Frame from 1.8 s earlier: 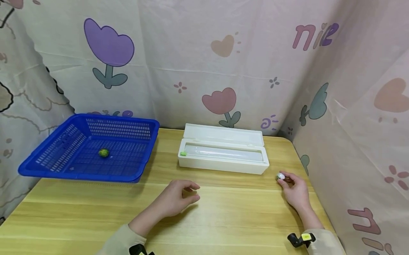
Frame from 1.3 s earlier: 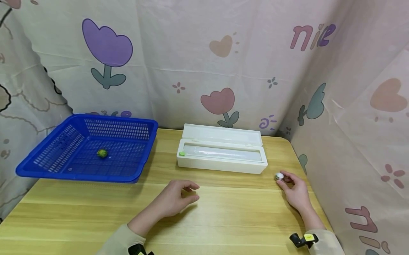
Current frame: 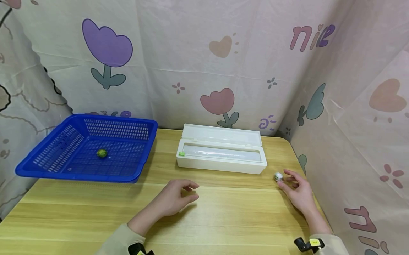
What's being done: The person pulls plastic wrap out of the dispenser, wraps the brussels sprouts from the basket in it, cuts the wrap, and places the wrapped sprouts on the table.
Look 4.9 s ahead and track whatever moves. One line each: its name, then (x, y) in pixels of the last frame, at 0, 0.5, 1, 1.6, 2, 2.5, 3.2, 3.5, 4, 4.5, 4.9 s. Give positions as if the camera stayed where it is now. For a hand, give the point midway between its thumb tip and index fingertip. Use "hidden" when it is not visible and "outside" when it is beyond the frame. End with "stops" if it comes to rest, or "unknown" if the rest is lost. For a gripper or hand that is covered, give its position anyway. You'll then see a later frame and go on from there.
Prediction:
left hand: (194, 194) (192, 188) (188, 175) (186, 165) (188, 157) (191, 150) (192, 151) (193, 150) (193, 150) (191, 149) (190, 144)
right hand: (280, 178) (279, 174) (274, 171) (268, 168) (262, 166) (254, 161) (244, 157) (243, 156) (244, 155) (248, 154) (251, 149)

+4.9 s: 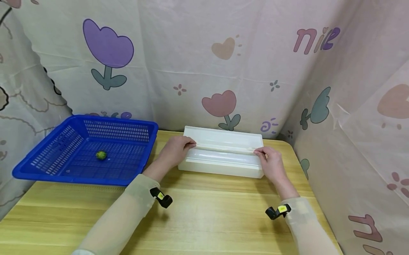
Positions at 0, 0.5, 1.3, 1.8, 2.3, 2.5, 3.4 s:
clear plastic wrap sheet: (224, 154) (225, 149) (226, 138) (229, 133) (231, 128) (231, 125) hidden
left hand: (191, 146) (191, 139) (191, 119) (192, 107) (194, 94) (194, 90) unknown
right hand: (253, 153) (258, 147) (267, 130) (275, 118) (281, 106) (285, 102) unknown

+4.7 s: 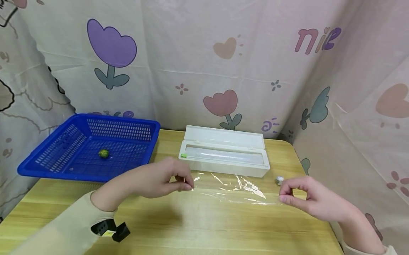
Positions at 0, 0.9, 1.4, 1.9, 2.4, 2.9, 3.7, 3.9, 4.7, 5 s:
clear plastic wrap sheet: (230, 182) (225, 196) (223, 197) (221, 197) stops
left hand: (186, 192) (175, 227) (174, 232) (179, 225) (176, 226) (174, 227) (174, 226) (174, 226) (161, 192) (135, 156)
right hand: (280, 204) (258, 236) (251, 239) (248, 235) (250, 238) (251, 240) (251, 235) stops

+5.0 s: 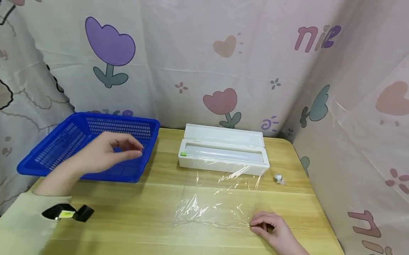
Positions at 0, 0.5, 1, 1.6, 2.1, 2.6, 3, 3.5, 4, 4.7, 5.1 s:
green brussels sprout: (104, 152) (104, 152) (104, 152) (104, 152) (103, 152) (107, 146) (110, 142) (130, 138) (164, 153) (215, 203) (220, 210)
left hand: (134, 154) (114, 130) (109, 130) (102, 143) (99, 152) unknown

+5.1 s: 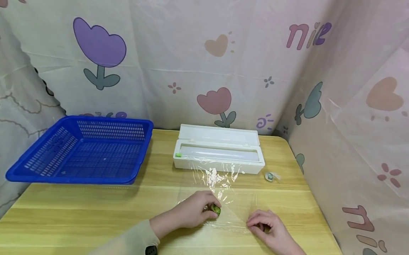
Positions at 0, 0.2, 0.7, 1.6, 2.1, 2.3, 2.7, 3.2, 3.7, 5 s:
green brussels sprout: (215, 210) (215, 209) (216, 205) (216, 205) (216, 205) (216, 205) (216, 202) (217, 197) (217, 191) (216, 177)
clear plastic wrap sheet: (219, 191) (218, 191) (216, 194) (218, 187) (216, 184) (216, 183) (218, 180) (218, 178) (218, 176) (217, 170)
left hand: (216, 216) (213, 213) (175, 229) (177, 210) (178, 201) (180, 198) (209, 202) (214, 202) (213, 194) (212, 180)
right hand: (245, 230) (245, 232) (244, 234) (246, 213) (244, 205) (245, 200) (218, 204) (215, 201) (213, 195) (213, 179)

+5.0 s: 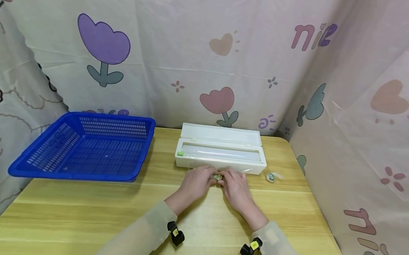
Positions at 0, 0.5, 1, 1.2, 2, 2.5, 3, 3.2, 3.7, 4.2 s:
clear plastic wrap sheet: (219, 170) (220, 170) (219, 170) (219, 171) (213, 174) (200, 179) stops
left hand: (213, 180) (214, 179) (211, 180) (208, 175) (182, 150) stops
right hand: (215, 179) (215, 180) (215, 180) (215, 180) (217, 178) (202, 172) (187, 161) (182, 156) (174, 153) (175, 156)

